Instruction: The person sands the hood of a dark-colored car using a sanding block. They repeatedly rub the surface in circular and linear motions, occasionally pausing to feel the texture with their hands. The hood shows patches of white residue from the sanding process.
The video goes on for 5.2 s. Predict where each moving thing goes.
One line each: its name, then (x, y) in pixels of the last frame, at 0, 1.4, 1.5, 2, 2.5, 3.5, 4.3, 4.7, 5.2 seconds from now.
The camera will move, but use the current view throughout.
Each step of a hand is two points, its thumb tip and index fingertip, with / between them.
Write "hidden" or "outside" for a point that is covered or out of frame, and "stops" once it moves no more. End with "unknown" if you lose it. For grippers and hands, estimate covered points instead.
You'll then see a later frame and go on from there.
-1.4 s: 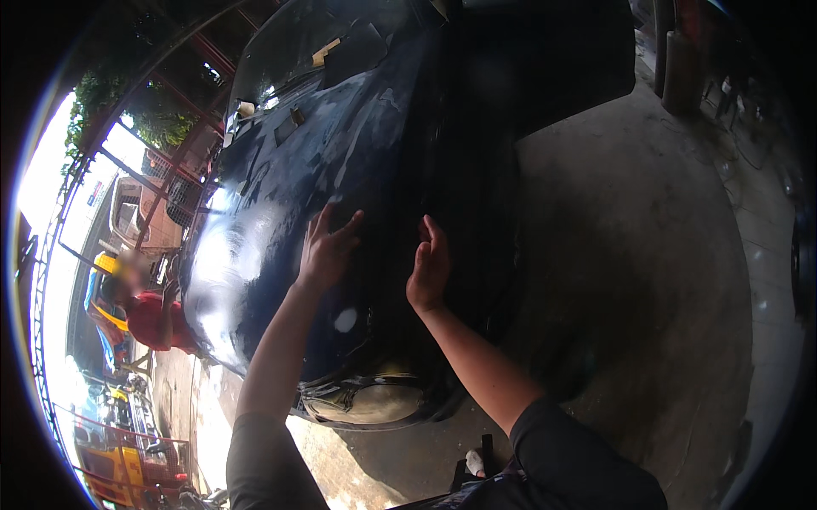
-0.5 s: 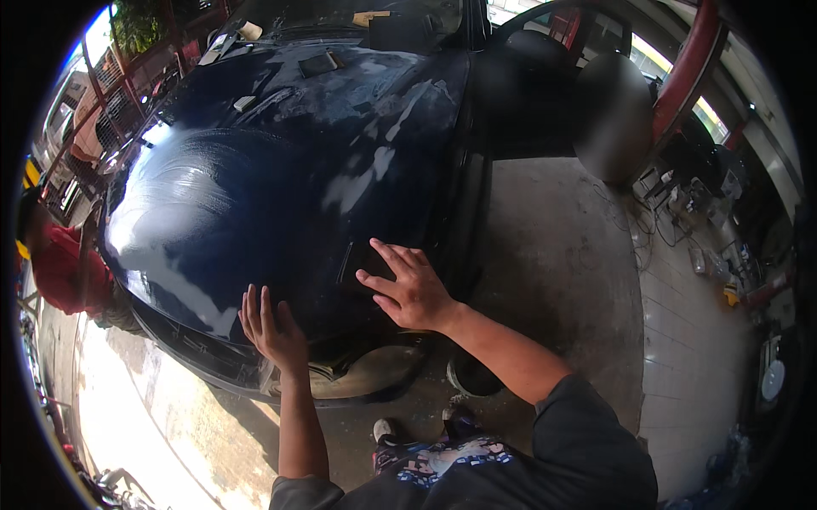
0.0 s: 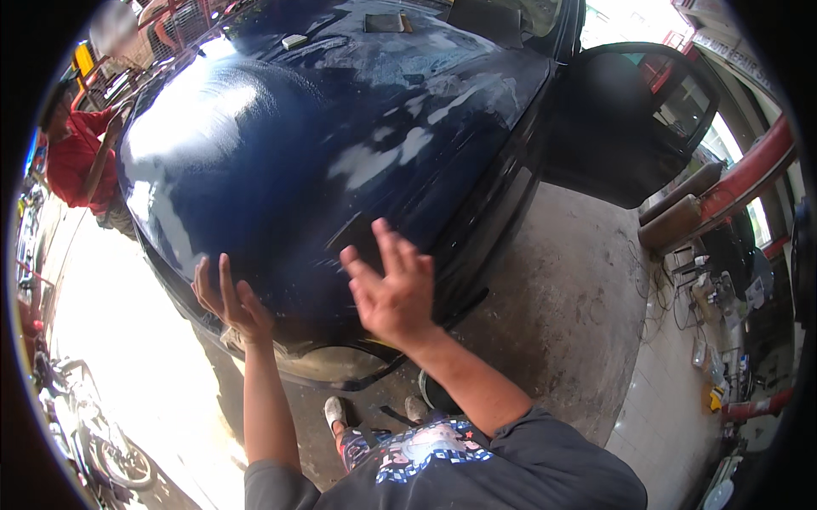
black sanding block: (361, 245) (502, 129) (499, 110) (503, 115) (463, 179) (403, 238) (423, 244) (405, 248) (341, 276)
left hand: (234, 285)/(221, 258) (199, 288)/(200, 280) (197, 285)/(199, 279) (195, 292)/(196, 287) (204, 279)/(208, 280) (208, 268)/(212, 271) (207, 276)/(212, 278) (214, 276)/(209, 274) (235, 277)/(212, 289)
right hand: (361, 279)/(350, 250) (485, 134)/(486, 112) (490, 115)/(492, 96) (498, 125)/(495, 105) (440, 184)/(435, 160) (402, 272)/(394, 246) (430, 270)/(420, 247) (423, 270)/(393, 261) (385, 283)/(360, 291)

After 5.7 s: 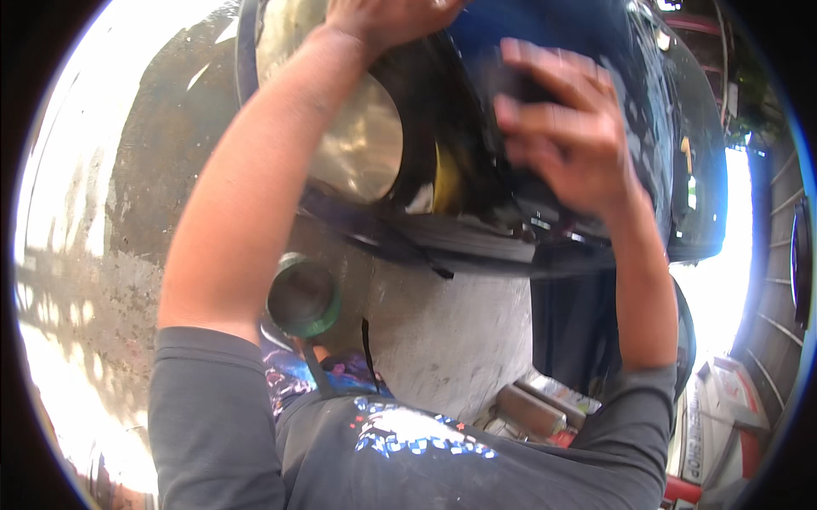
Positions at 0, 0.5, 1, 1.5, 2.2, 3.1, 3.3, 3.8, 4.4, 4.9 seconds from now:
black sanding block: (521, 98) (538, 128) (494, 69) (547, 163) (533, 162) (555, 223) (588, 353) (503, 354) (482, 323) (488, 325)
left hand: outside outside outside outside outside outside (485, 26)/outside (539, 186)/(572, 139) (541, 182)/(573, 143) (543, 174)/(573, 138)
right hand: (513, 138)/(497, 102) (519, 162)/(510, 130) (495, 134)/(481, 100) (508, 163)/(503, 130) (504, 165)/(500, 131) (549, 255)/(562, 233) (573, 354)/(594, 346) (508, 350)/(508, 342) (501, 318)/(482, 301) (516, 307)/(502, 294)

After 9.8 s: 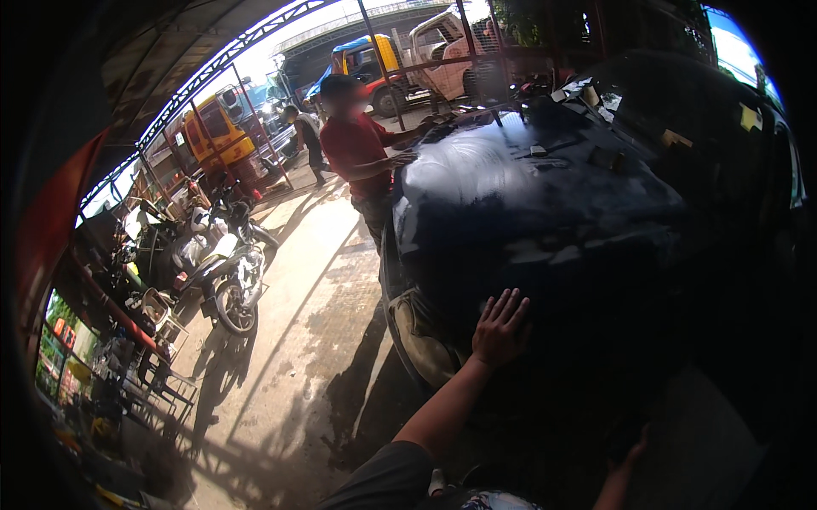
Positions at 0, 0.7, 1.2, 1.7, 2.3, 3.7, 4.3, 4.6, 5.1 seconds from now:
black sanding block: (628, 436) (617, 444) (571, 463) (500, 489) hidden (569, 264) (597, 229) (427, 250) (601, 227)
left hand: (527, 322)/(526, 298) (527, 323)/(525, 298) (524, 321)/(522, 296) (522, 314)/(521, 286) (536, 321)/(530, 290) (497, 253)/(492, 225) (423, 234)/(421, 219) (414, 225)/(420, 215) (418, 225)/(419, 217)
right hand: (650, 419)/(633, 411) (641, 425)/(623, 417) (603, 441)/(591, 433) (508, 478)/(514, 483) (496, 477)/(508, 471) (556, 272)/(564, 245) (576, 231)/(584, 216) (417, 262)/(417, 243) (578, 223)/(593, 210)

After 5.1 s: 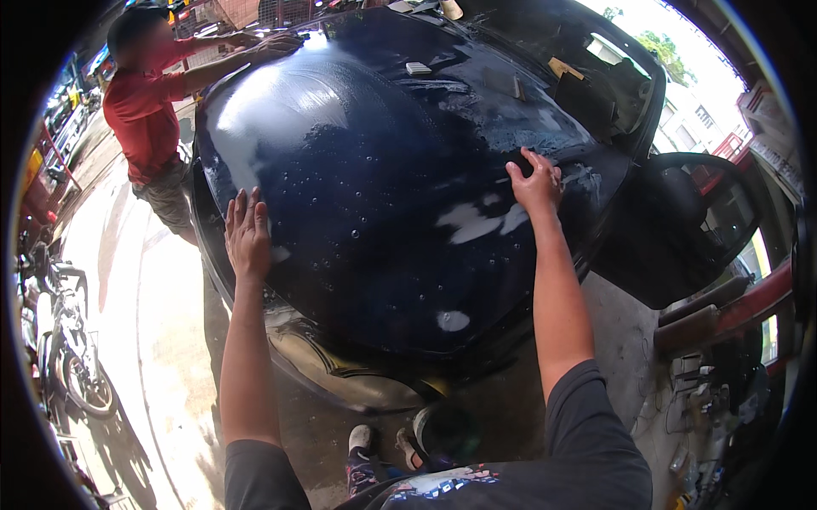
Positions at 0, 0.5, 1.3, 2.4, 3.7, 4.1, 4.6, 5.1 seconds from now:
black sanding block: (529, 171) (460, 178) (553, 160) (551, 163) (539, 168) (546, 170) (471, 202) (440, 285)
right hand: (499, 166)/(514, 150) (440, 188)/(444, 155) (546, 159)/(553, 142) (537, 160)/(540, 142) (514, 169)/(522, 148) (528, 171)/(535, 149) (453, 207)/(463, 178) (419, 298)/(458, 251)

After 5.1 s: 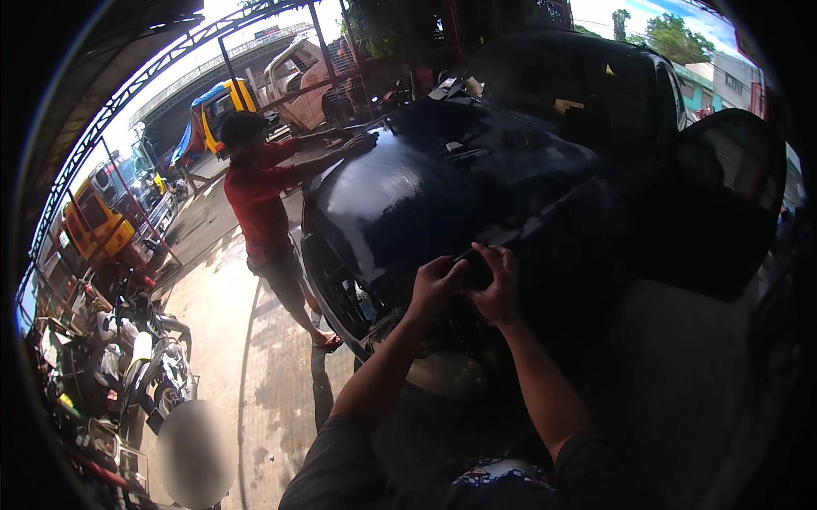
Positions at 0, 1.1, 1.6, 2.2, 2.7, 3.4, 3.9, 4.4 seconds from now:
black sanding block: (474, 269) (554, 268) (560, 295) (551, 316) (575, 346) hidden hidden (623, 336)
left hand: (461, 261)/(463, 261) (557, 273)/(533, 240) (489, 289)/(504, 292) (539, 327)/(541, 296) (580, 353)/(572, 316) (461, 280)/(451, 248) unknown
right hand: (462, 279)/(475, 242) (557, 280)/(543, 265) (553, 279)/(546, 272) (539, 321)/(556, 295) (584, 353)/(588, 329) (530, 457)/(539, 454) (512, 468)/(520, 465) (606, 353)/(612, 329)

